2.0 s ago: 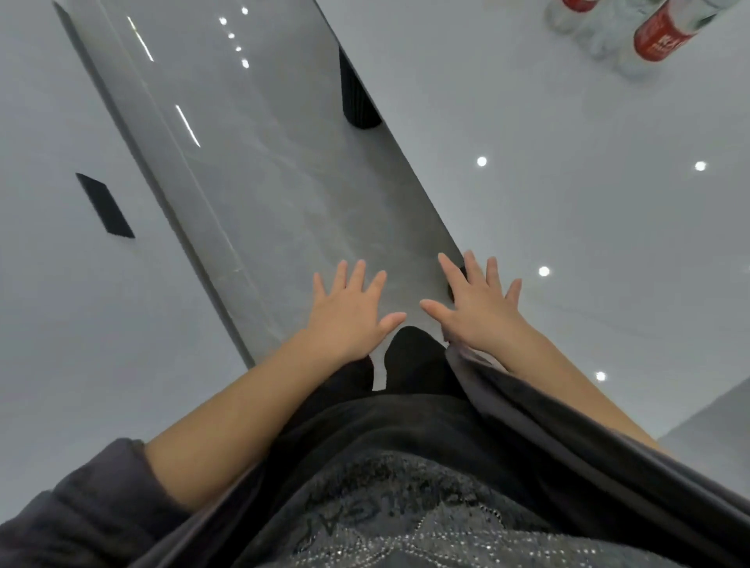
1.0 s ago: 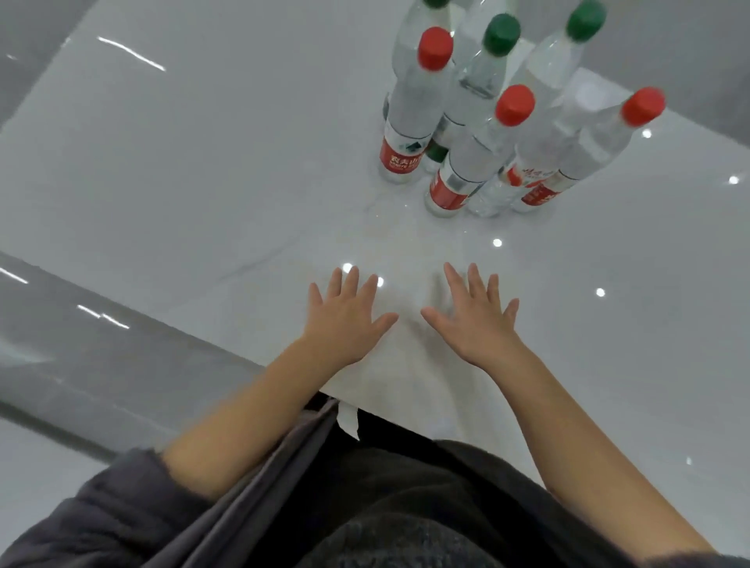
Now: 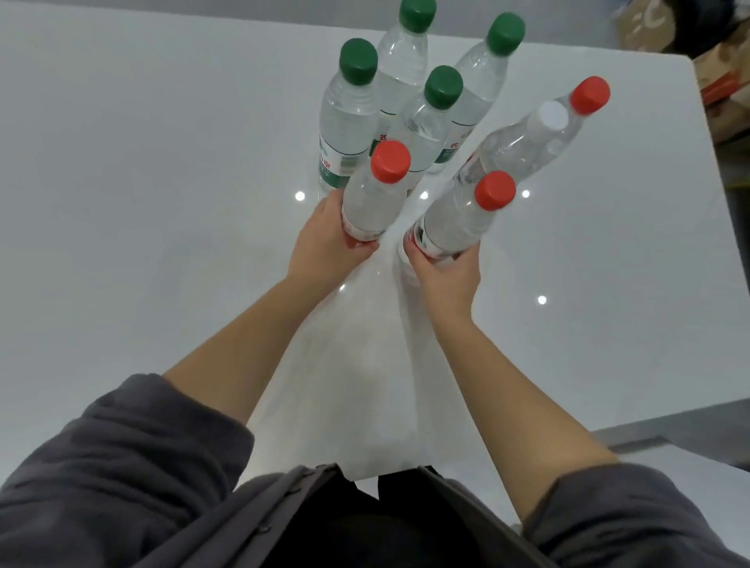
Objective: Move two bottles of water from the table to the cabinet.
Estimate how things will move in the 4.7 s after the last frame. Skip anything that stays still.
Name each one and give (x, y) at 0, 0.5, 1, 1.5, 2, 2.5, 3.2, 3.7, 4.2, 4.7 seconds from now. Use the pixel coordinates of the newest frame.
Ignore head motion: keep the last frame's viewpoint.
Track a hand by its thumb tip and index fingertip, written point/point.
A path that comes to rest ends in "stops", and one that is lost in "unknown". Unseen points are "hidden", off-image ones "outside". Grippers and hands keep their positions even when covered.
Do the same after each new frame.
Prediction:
red-capped water bottle: (373, 201) (370, 273) (446, 355) outside outside hidden hidden hidden hidden hidden
red-capped water bottle: (451, 225) (453, 289) (531, 397) outside outside hidden hidden hidden hidden hidden
left hand: (381, 240)/(355, 199) (379, 309)/(362, 259) (458, 400)/(447, 363) outside outside unknown
right hand: (408, 237)/(448, 223) (409, 311)/(423, 303) (485, 400)/(500, 394) outside outside unknown

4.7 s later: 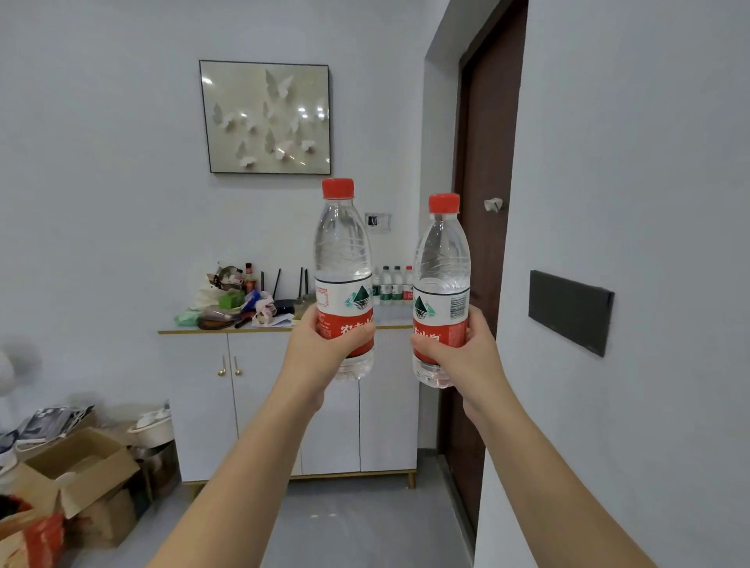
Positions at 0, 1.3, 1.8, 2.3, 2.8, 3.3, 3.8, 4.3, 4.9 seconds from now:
red-capped water bottle: (345, 281) (370, 257) (372, 246) (382, 266) (388, 282) (390, 287) (393, 287) stops
red-capped water bottle: (442, 292) (405, 259) (399, 250) (403, 269) (405, 285) (404, 289) (405, 288) stops
left hand: (375, 326)/(347, 297) (383, 277)/(369, 267) (381, 262)/(373, 255) (389, 283)/(382, 277) (394, 300)/(387, 294) (396, 304)/(388, 299) (396, 306)/(391, 300) (402, 303)/(394, 299) (402, 303)/(394, 299)
right hand: (411, 336)/(444, 300) (392, 280)/(406, 265) (388, 265)/(402, 254) (395, 285)/(407, 277) (400, 302)/(407, 295) (398, 305)/(406, 299) (401, 305)/(409, 300) (406, 302)/(414, 297) (406, 301)/(414, 298)

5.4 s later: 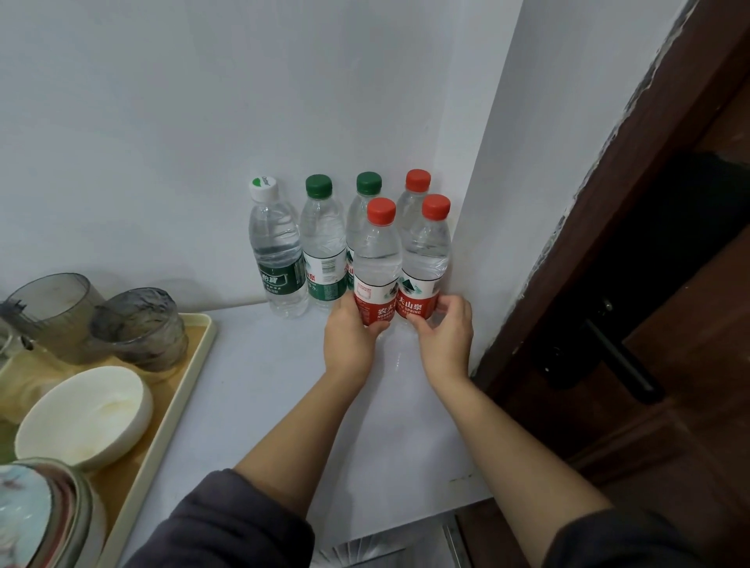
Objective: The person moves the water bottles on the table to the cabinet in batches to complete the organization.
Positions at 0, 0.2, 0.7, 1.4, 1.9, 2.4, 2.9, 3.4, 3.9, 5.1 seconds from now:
left hand: (388, 324)/(363, 299) (384, 332)/(340, 293) (342, 476)/(278, 443) outside unknown
right hand: (410, 315)/(433, 304) (407, 328)/(444, 300) (377, 440)/(378, 374) outside unknown

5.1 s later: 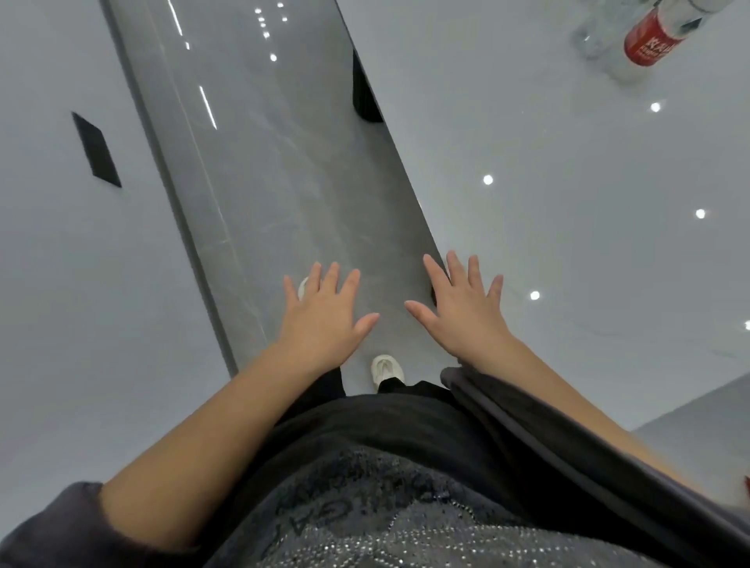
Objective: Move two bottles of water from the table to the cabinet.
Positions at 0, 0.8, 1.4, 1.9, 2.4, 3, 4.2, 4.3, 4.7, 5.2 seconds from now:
green-capped water bottle: hidden outside outside outside outside (562, 8) (426, 292) (425, 365) hidden hidden
white-capped water bottle with red and white label: (612, 23) (612, 23) (612, 23) (659, 18) (626, 23) (571, 61) (287, 430) (236, 504) hidden hidden
left hand: (376, 309)/(354, 263) (391, 92)/(397, 59) outside outside outside outside (334, 260)/(391, 253) (309, 306)/(380, 315) unknown
right hand: (409, 298)/(431, 253) (425, 107)/(464, 97) (545, 6)/(599, 22) outside/(647, 13) outside (544, 3)/(572, 33) (310, 295)/(303, 381) (281, 353)/(249, 452) unknown

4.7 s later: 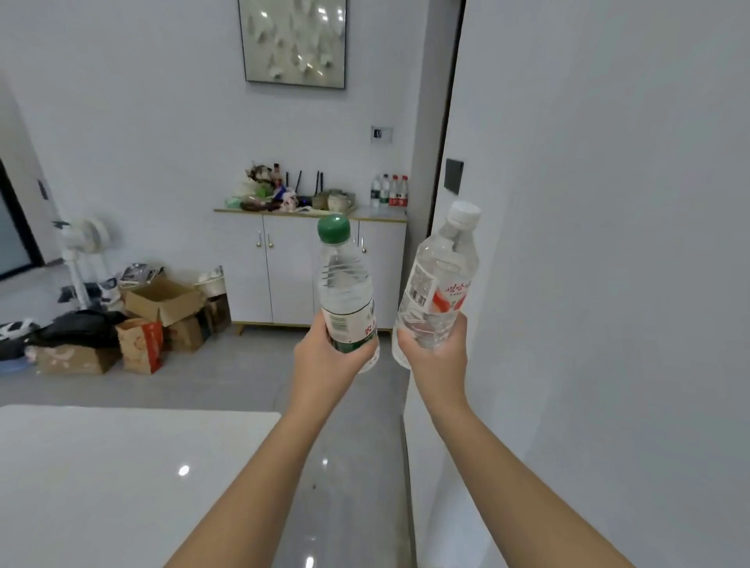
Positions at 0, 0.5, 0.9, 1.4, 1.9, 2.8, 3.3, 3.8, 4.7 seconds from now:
green-capped water bottle: (346, 293) (347, 197) (336, 175) (325, 180) (349, 174) (342, 154) (349, 159) (354, 157) (364, 167)
white-capped water bottle with red and white label: (436, 285) (438, 196) (424, 175) (402, 179) (404, 168) (386, 161) (381, 164) (385, 159) (383, 169)
left hand: (379, 342)/(352, 314) (374, 254)/(349, 225) (362, 231)/(340, 199) (348, 225)/(329, 202) (365, 207)/(351, 191) (354, 178)/(345, 164) (356, 179)/(350, 167) (362, 174)/(355, 164) (368, 180)/(364, 175)
right hand: (399, 330)/(429, 309) (396, 235)/(435, 215) (388, 209)/(429, 197) (365, 214)/(394, 196) (375, 199)/(399, 184) (366, 182)/(379, 174) (367, 183)/(378, 176) (372, 174)/(382, 166) (374, 181)/(382, 178)

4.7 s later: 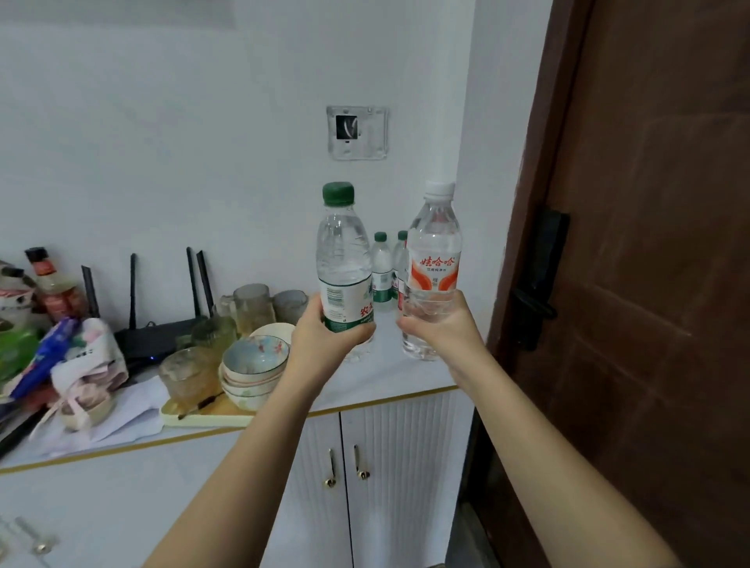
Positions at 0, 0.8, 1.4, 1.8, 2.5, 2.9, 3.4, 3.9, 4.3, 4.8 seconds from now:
green-capped water bottle: (346, 272) (362, 309) (363, 303) (363, 286) (362, 280) (361, 280) (363, 278) (363, 278) hidden hidden
white-capped water bottle with red and white label: (431, 269) (400, 300) (396, 293) (391, 281) (388, 275) (388, 273) (388, 273) (388, 273) hidden hidden
left hand: (373, 327)/(348, 297) (381, 342)/(361, 326) (376, 341)/(359, 325) (375, 322)/(358, 311) (376, 313)/(360, 294) (376, 314)/(360, 297) (368, 325)/(333, 306) (366, 426)/(321, 414) outside outside
right hand: (394, 322)/(418, 291) (384, 344)/(398, 322) (393, 339)/(402, 321) (387, 319)/(401, 312) (388, 308)/(397, 313) (388, 310)/(398, 315) (391, 328)/(395, 316) (365, 402)/(342, 377) outside/(289, 548) outside

